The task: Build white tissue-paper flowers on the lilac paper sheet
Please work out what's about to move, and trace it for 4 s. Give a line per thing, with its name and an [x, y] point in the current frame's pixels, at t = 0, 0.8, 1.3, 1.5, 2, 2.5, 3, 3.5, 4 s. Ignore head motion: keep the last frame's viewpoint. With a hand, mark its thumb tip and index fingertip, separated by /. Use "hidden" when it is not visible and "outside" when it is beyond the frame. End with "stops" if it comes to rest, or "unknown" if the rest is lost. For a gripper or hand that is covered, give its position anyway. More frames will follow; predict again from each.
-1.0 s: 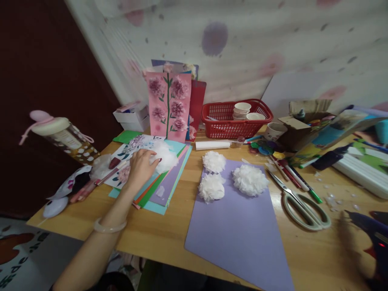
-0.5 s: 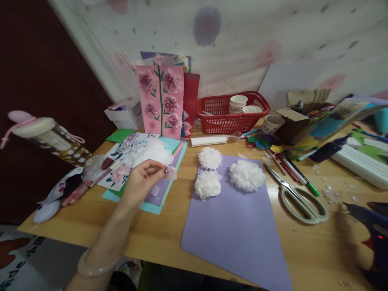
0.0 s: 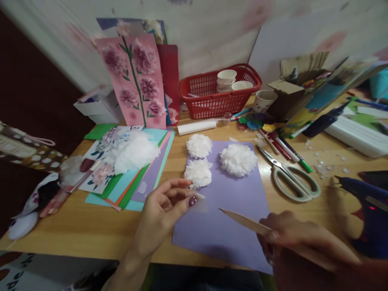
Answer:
small white tissue-paper petal: [199, 202] [213, 215] [214, 216] [211, 220] [211, 222] [218, 221] [216, 219] [198, 190] [199, 170]
pointed flat wooden stick: [276, 235] [279, 226] [276, 222] [272, 224] [277, 229] [283, 231] [282, 230] [295, 214] [243, 168]
left hand: [197, 197]/[190, 184] [209, 208]/[209, 192] [207, 213]/[205, 189] [211, 214]/[206, 192] [212, 213]/[209, 193] [217, 217]/[212, 194] [221, 225]/[211, 197] [193, 191]/[197, 191] [196, 168]/[193, 158]
right hand: [294, 236]/[244, 232] [314, 207]/[248, 228] [307, 201]/[255, 226] [291, 202]/[251, 228] [303, 206]/[253, 236] [306, 210]/[254, 236] [298, 203]/[256, 235] [282, 193]/[258, 199] [236, 149]/[229, 174]

